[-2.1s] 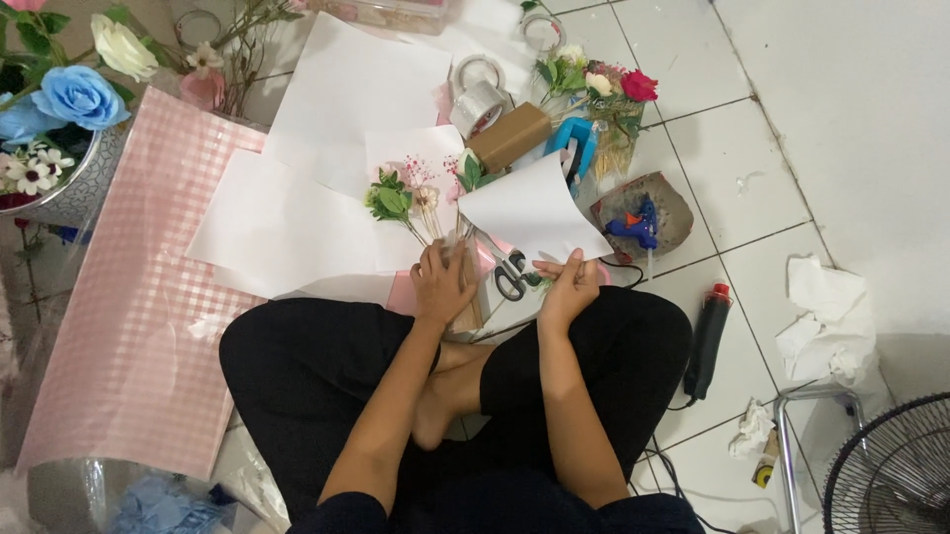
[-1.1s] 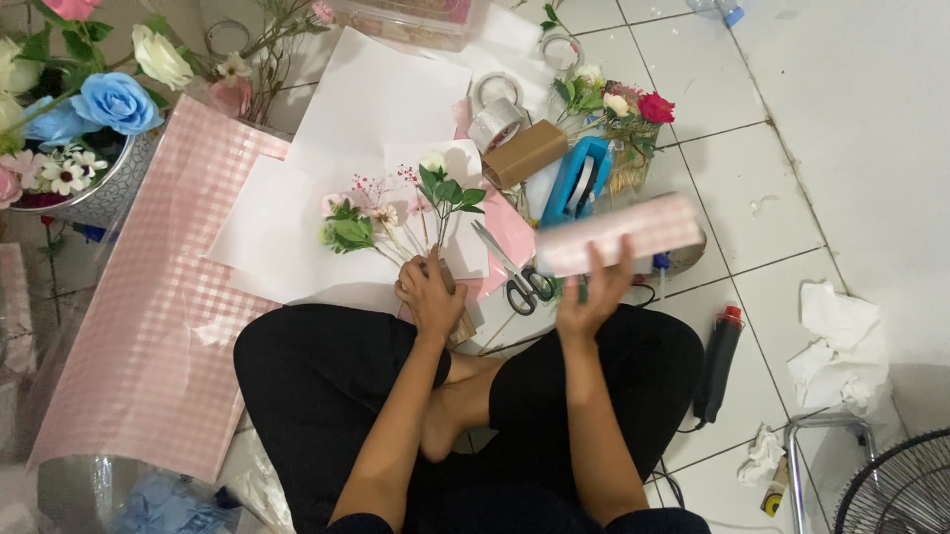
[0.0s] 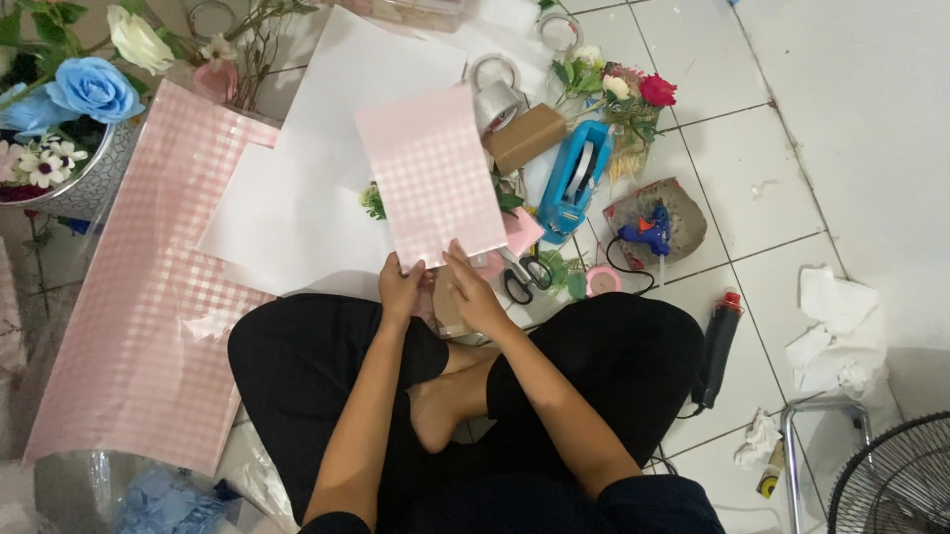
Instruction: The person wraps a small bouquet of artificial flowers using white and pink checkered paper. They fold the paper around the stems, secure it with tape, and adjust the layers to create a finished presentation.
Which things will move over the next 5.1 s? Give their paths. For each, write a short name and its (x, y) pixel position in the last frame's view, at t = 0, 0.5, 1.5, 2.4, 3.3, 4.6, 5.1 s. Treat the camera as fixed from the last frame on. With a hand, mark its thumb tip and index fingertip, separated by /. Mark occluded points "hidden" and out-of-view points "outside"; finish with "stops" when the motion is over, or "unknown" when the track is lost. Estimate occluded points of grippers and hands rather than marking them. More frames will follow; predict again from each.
small artificial flower bouquet with brown block base: (448, 294) (448, 294) (448, 294) (462, 278) (449, 276) (423, 219) (411, 222)
small pink checkered paper sheet with white back: (430, 175) (433, 193) (434, 193) (434, 195) (429, 198) (393, 169) (388, 176)
left hand: (422, 260)/(415, 255) (432, 260)/(425, 251) (414, 269)/(413, 256) (472, 287)/(457, 257) (465, 287)/(460, 257) (415, 256)/(408, 252) (407, 266)/(401, 266)
right hand: (448, 286)/(442, 251) (451, 266)/(446, 241) (459, 251)/(465, 255) (464, 250)/(473, 257) (453, 273)/(456, 264) (429, 297)/(437, 248) (429, 302)/(425, 257)

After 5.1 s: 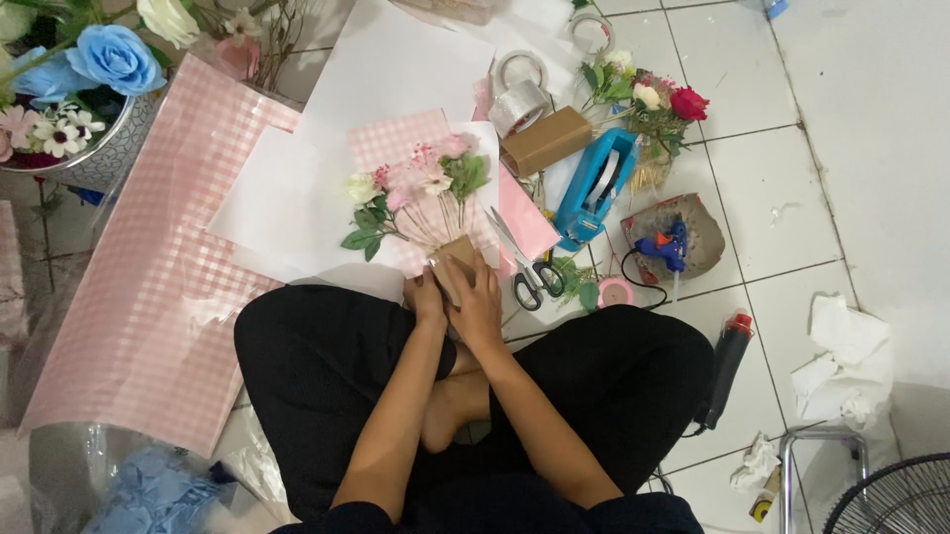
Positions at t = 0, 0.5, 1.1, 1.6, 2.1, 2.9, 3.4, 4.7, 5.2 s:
small artificial flower bouquet with brown block base: (436, 220) (438, 219) (463, 249) (461, 247) (443, 258) (450, 259) (458, 259) stops
small pink checkered paper sheet with white back: (416, 171) (417, 171) (418, 205) (426, 202) (426, 188) (452, 166) (459, 166) stops
left hand: (427, 263)/(420, 262) (430, 266)/(429, 265) (468, 278)/(456, 241) (467, 288)/(466, 243) (469, 292)/(464, 255) (473, 296)/(466, 251) stops
right hand: (447, 302)/(448, 257) (445, 303)/(449, 255) (466, 276)/(460, 243) (476, 256)/(475, 250) (464, 218)/(463, 212) (488, 262)/(485, 247) (493, 264)/(490, 248) (583, 235)/(587, 228) (587, 236)/(588, 234)

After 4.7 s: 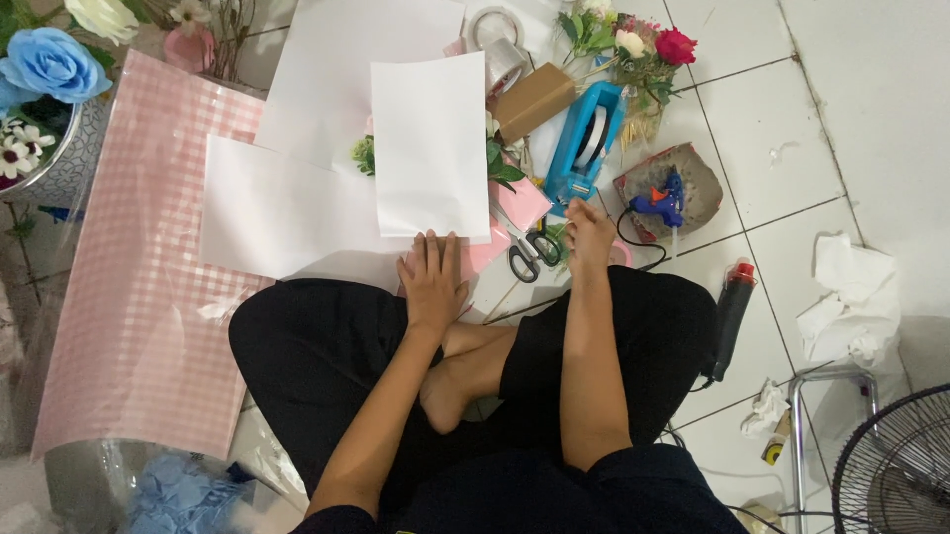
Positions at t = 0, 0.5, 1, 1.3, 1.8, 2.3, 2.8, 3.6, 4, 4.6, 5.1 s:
right hand: (568, 205)/(572, 197) (572, 206)/(573, 204) (520, 218)/(521, 207) (445, 229)/(435, 222) (441, 234)/(432, 215) (431, 225)/(452, 223) (442, 234)/(457, 222) (469, 257)/(479, 248) (596, 167)/(593, 188) (577, 208)/(580, 197) (576, 197)/(581, 203)

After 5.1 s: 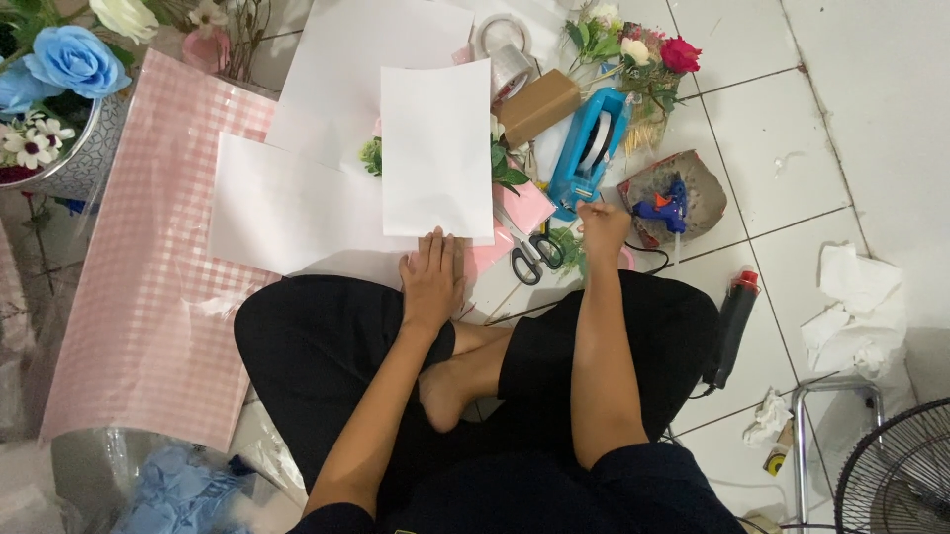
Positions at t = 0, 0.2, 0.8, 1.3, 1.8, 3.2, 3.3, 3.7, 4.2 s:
small artificial flower bouquet with brown block base: (441, 243) (441, 243) (438, 246) (438, 244) (439, 244) (445, 246) (445, 247) (450, 250) (466, 197)
right hand: (580, 202)/(584, 208) (587, 217)/(586, 217) (447, 235)/(427, 234) (450, 234)/(430, 234) (454, 233)/(436, 236) (465, 277)/(456, 235) (464, 280)/(461, 237) (465, 273)/(471, 253) (483, 259)/(498, 235)

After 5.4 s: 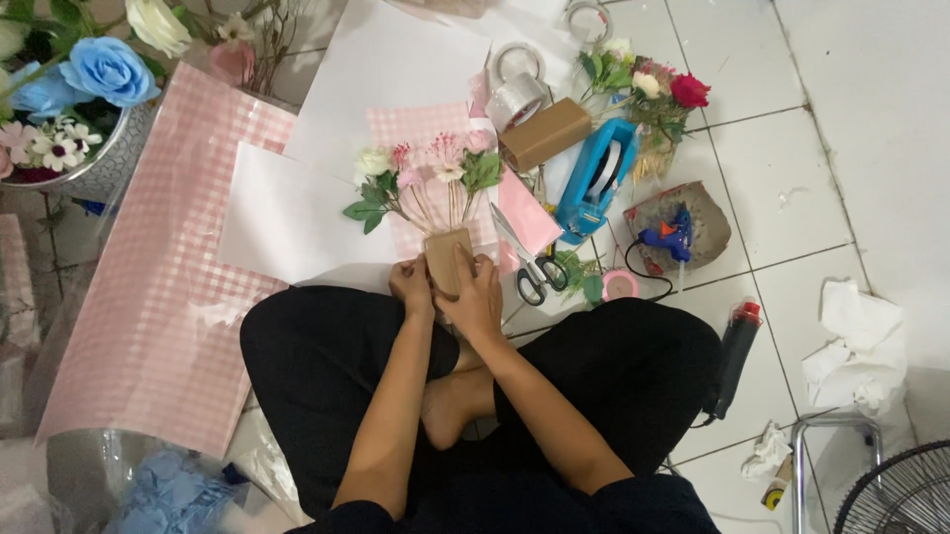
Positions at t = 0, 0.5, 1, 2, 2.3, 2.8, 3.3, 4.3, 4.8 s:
left hand: (423, 256)/(419, 264) (419, 254)/(410, 258) (420, 262)/(425, 250) (430, 251)/(426, 251) (429, 250)/(429, 251) (447, 254)/(431, 250) stops
right hand: (436, 295)/(460, 244) (441, 295)/(466, 246) (441, 296)/(466, 247) (440, 296)/(466, 248) (442, 298)/(465, 248) (444, 298)/(462, 248) (597, 197)/(595, 200) (579, 251)/(585, 237) (586, 230)/(585, 226)

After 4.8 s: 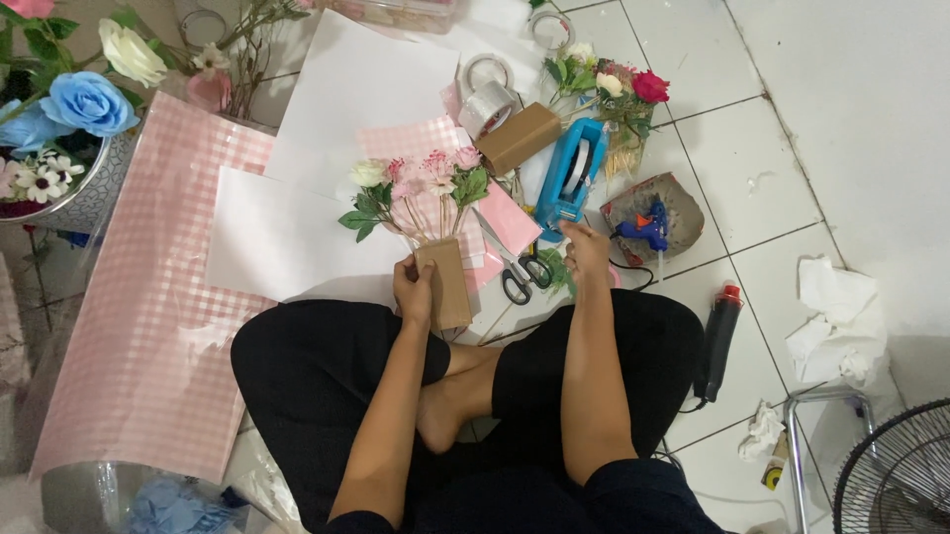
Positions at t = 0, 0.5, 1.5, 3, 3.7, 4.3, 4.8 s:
small pink checkered paper sheet with white back: (420, 184) (417, 186) (413, 175) (418, 180) (414, 182) (416, 175) (439, 169)
left hand: (430, 263)/(416, 257) (430, 265)/(416, 256) (429, 268)/(419, 262) (407, 258)/(414, 260) (419, 258)/(415, 258) (422, 258)/(416, 253) (429, 255)/(421, 249)
right hand: (562, 226)/(561, 223) (570, 232)/(565, 241) (424, 255)/(372, 265) (430, 263)/(423, 224) (422, 302)/(425, 254) (426, 297)/(435, 250) (428, 307)/(447, 249)

